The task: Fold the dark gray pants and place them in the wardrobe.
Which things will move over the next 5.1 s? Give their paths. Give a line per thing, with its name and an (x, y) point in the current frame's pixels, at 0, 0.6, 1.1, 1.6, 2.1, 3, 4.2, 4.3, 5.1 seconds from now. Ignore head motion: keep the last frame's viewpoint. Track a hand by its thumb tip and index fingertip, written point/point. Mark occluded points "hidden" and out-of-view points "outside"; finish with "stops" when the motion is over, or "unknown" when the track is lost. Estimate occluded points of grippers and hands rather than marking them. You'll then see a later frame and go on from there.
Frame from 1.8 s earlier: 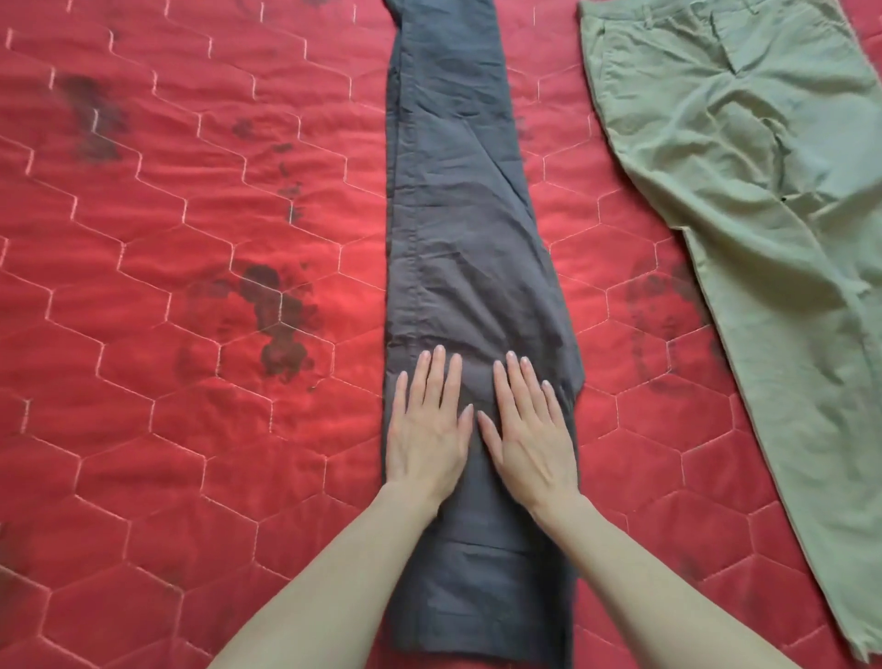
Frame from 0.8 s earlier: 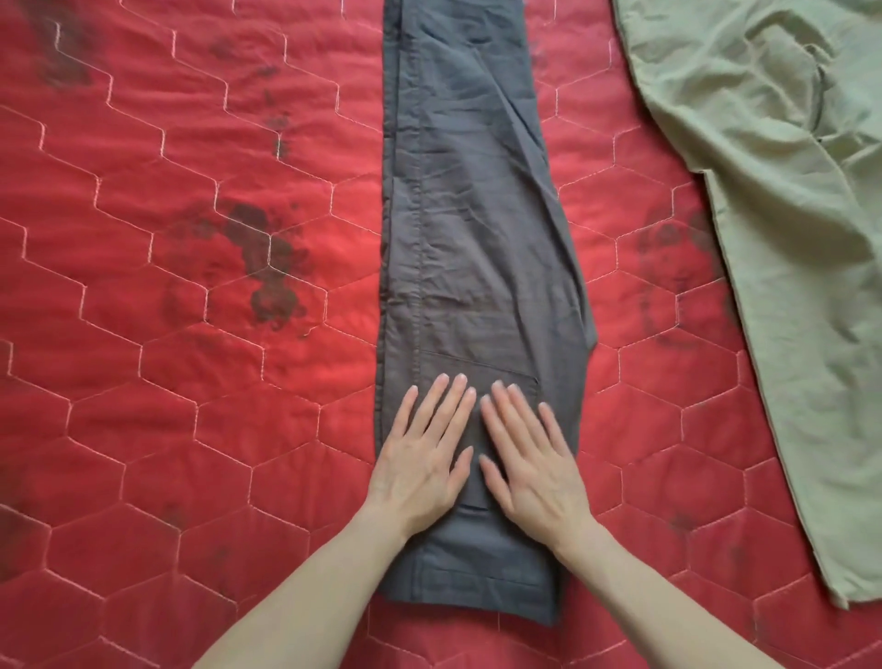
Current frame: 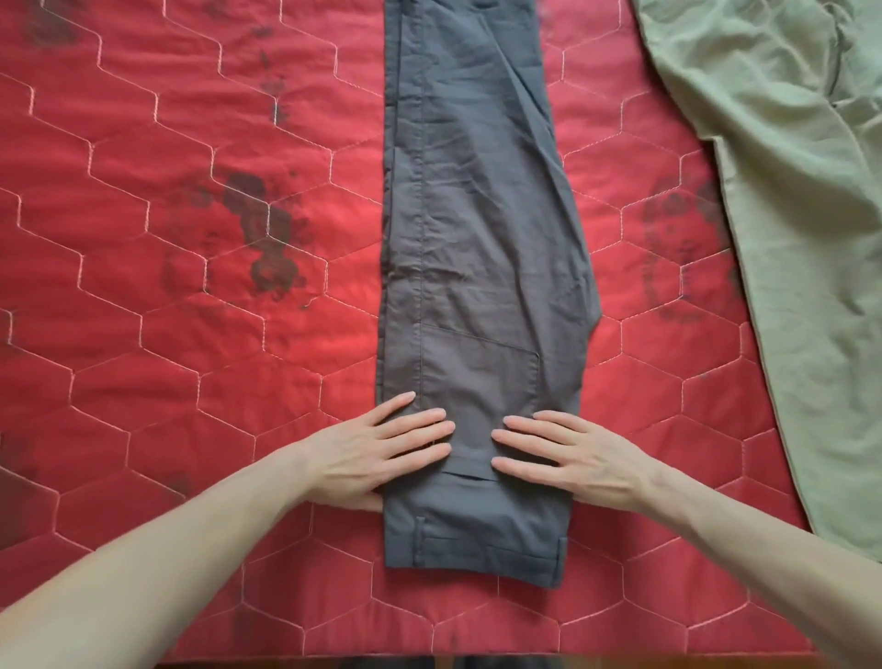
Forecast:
dark gray pants: (482, 255) (485, 239) (480, 227) (484, 203) (487, 178) (486, 130) (470, 104) (471, 101) (465, 109)
left hand: (396, 488)/(447, 436) (433, 422)/(433, 435) (412, 326)/(421, 337) (470, 363)/(470, 320) (474, 386)/(452, 297) (406, 375)/(455, 334) (391, 269)/(391, 265) (390, 269)/(389, 262) (379, 267)/(371, 255)
right hand: (546, 462)/(496, 452) (530, 364)/(547, 395) (535, 335)/(546, 341) (521, 330)/(517, 283) (495, 338)/(517, 278) (562, 388)/(546, 351) (556, 236)/(563, 268) (553, 252)/(562, 283) (502, 289)/(519, 246)

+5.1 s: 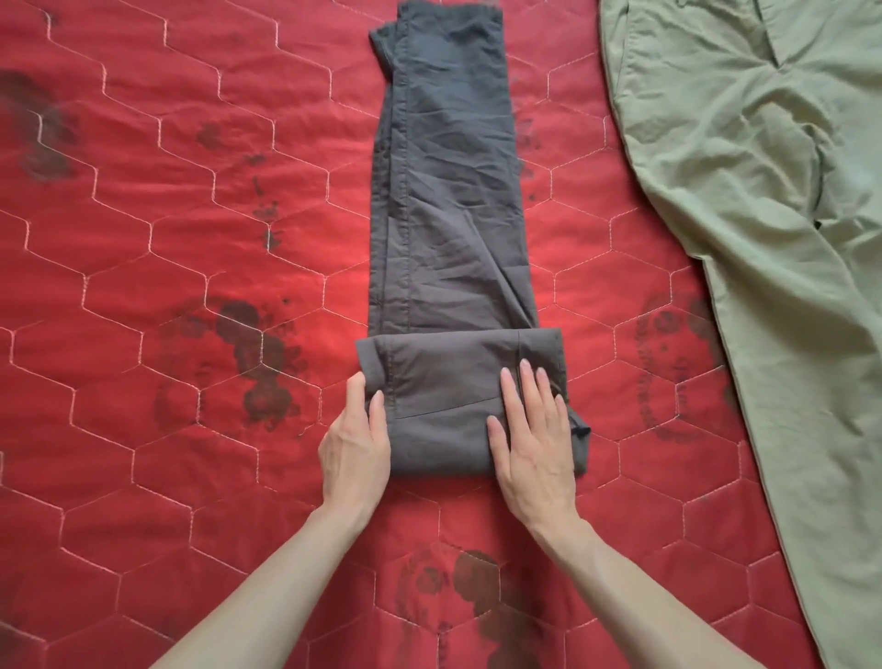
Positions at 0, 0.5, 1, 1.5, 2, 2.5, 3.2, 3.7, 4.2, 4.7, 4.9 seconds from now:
dark gray pants: (455, 273) (457, 273) (456, 276) (452, 274) (449, 296) (446, 324) (444, 322) (448, 324) (446, 315) (446, 313) (449, 298)
left hand: (373, 397)/(365, 382) (409, 484)/(412, 396) (411, 486)/(416, 400) (395, 469)/(414, 397) (393, 488)/(407, 444) (363, 392)/(375, 389) (375, 371)/(364, 361) (410, 467)/(416, 372) (405, 427)/(415, 396) (384, 349)/(376, 332) (393, 350)/(371, 313)
right hand: (497, 416)/(513, 372) (496, 463)/(534, 397) (567, 408)/(557, 409) (492, 475)/(520, 393) (560, 474)/(550, 427) (560, 383)/(554, 378) (535, 349)/(549, 350) (478, 453)/(498, 364) (537, 405)/(538, 383) (527, 319)/(541, 311) (529, 285)/(543, 287)

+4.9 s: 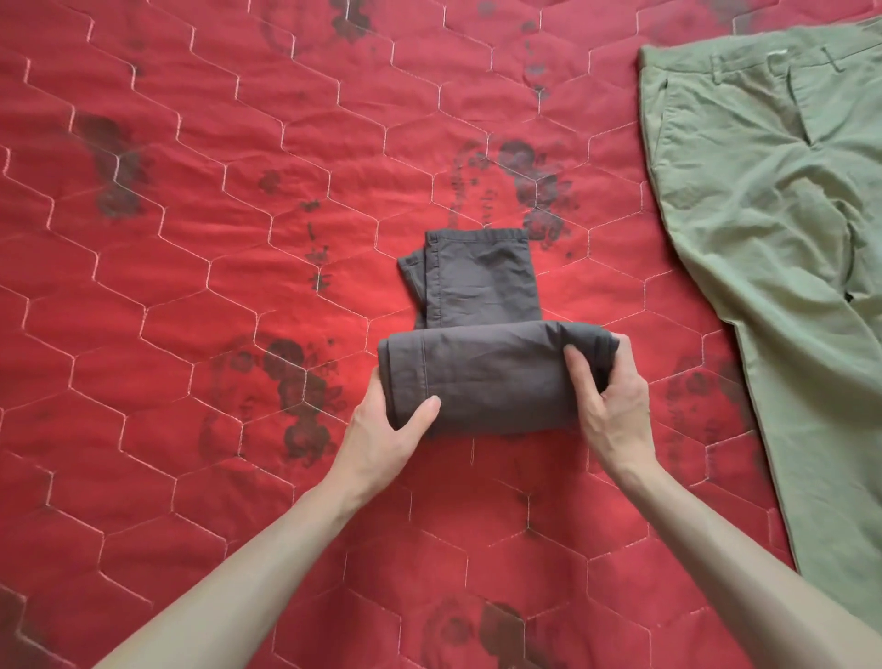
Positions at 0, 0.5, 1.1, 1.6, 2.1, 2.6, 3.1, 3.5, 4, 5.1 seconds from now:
dark gray pants: (492, 356) (479, 319) (475, 331) (478, 335) (474, 322) (477, 320) (480, 314) (485, 318) (476, 289) (454, 308)
left hand: (437, 404)/(415, 364) (419, 332)/(400, 318) (391, 298)/(410, 349) (422, 266)/(422, 262) (407, 241)/(411, 219) (427, 239)/(422, 231) (461, 378)/(455, 322) (424, 394)/(453, 343) (385, 287)/(389, 280) (423, 324)/(408, 314)
right hand: (572, 351)/(583, 351) (551, 276)/(561, 284) (521, 302)/(559, 277) (467, 245)/(466, 217) (487, 257)/(498, 225) (488, 282)/(509, 255) (500, 383)/(499, 315) (532, 401)/(509, 339) (552, 279)/(555, 267) (490, 273)/(521, 296)

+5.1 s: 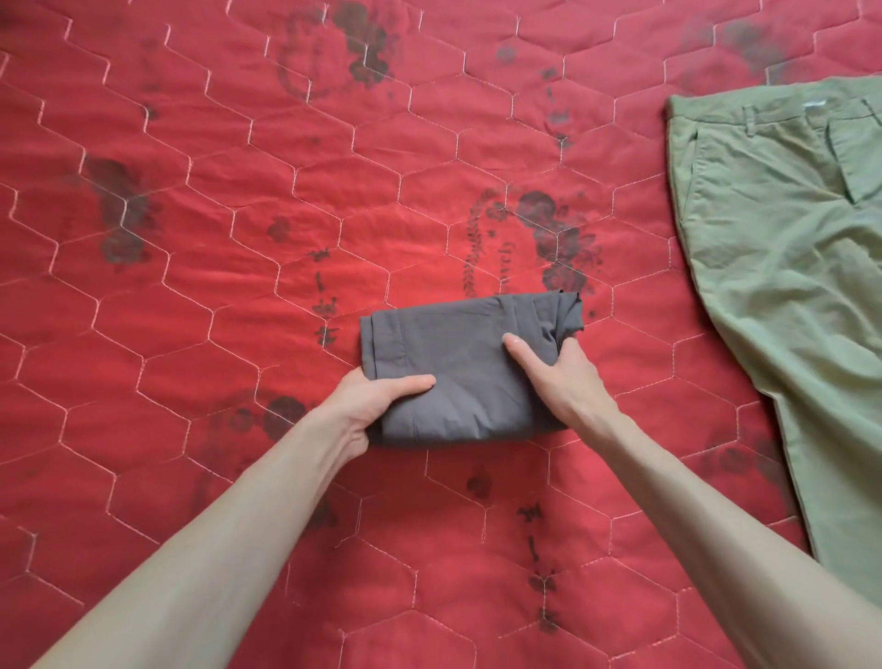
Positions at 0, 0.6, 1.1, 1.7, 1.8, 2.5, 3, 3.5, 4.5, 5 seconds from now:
dark gray pants: (469, 370) (490, 355) hidden hidden hidden hidden hidden hidden hidden hidden
left hand: (435, 388)/(419, 373) (431, 404)/(395, 348) unknown
right hand: (508, 336)/(539, 355) (578, 311)/(736, 226) unknown

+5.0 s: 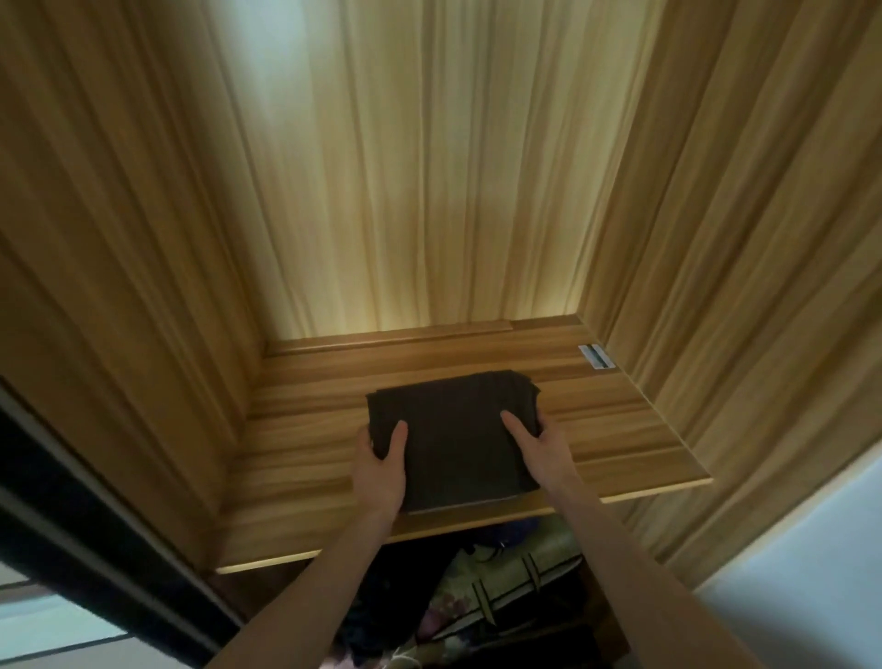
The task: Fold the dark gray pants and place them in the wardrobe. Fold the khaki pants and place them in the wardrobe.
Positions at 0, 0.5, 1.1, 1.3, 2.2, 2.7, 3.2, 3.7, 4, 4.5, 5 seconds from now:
left hand: (399, 423)/(389, 423) (407, 432)/(391, 431) (438, 454)/(427, 425) (441, 457)/(428, 426) (590, 536)/(567, 469) outside unknown
right hand: (502, 411)/(508, 410) (498, 420)/(511, 424) (480, 460)/(489, 429) (480, 458)/(490, 427) (731, 614)/(783, 557) unknown

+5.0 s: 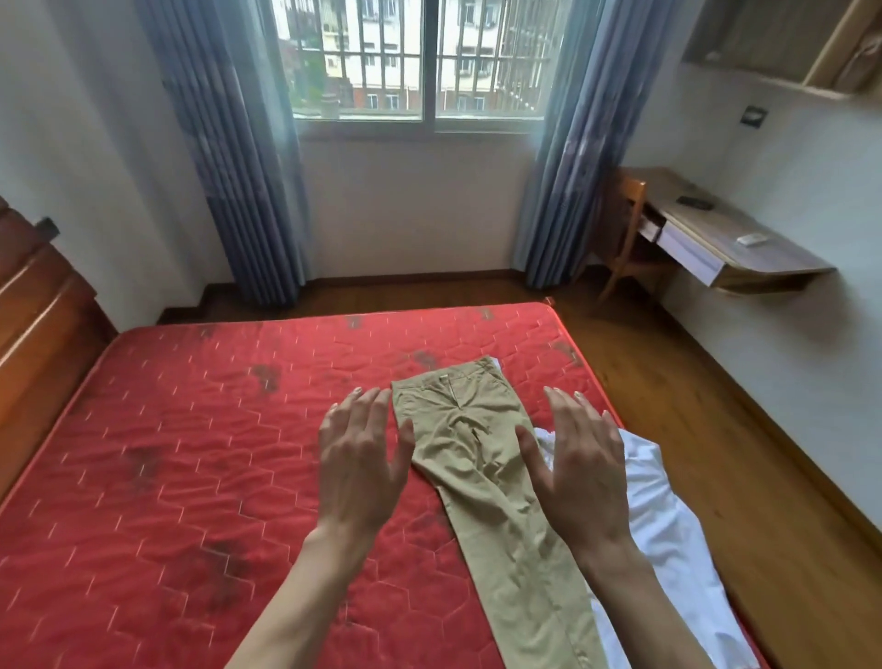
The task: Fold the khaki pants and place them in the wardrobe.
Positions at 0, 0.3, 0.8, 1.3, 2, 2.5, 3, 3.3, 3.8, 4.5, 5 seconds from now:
khaki pants: (496, 503) (496, 503) (496, 503) (496, 503) (480, 459) (479, 457) (477, 421) (485, 415) (516, 401) (502, 355) (279, 260)
left hand: (405, 420)/(385, 394) (424, 383)/(408, 369) (456, 374)/(439, 365) (425, 408)/(416, 399) (403, 410)/(391, 410) (408, 409)/(411, 402) (417, 385)/(424, 380) (434, 360)/(430, 359) (437, 351)/(449, 321) (318, 236)/(318, 250) (109, 75)/(93, 97)
right hand: (523, 426)/(548, 393) (519, 382)/(540, 360) (521, 368)/(530, 358) (487, 396)/(495, 385) (485, 393)/(498, 377) (486, 381)/(493, 382) (497, 361)/(492, 361) (513, 344)/(512, 349) (550, 325)/(537, 303) (510, 210)/(525, 205) (466, 92)/(471, 83)

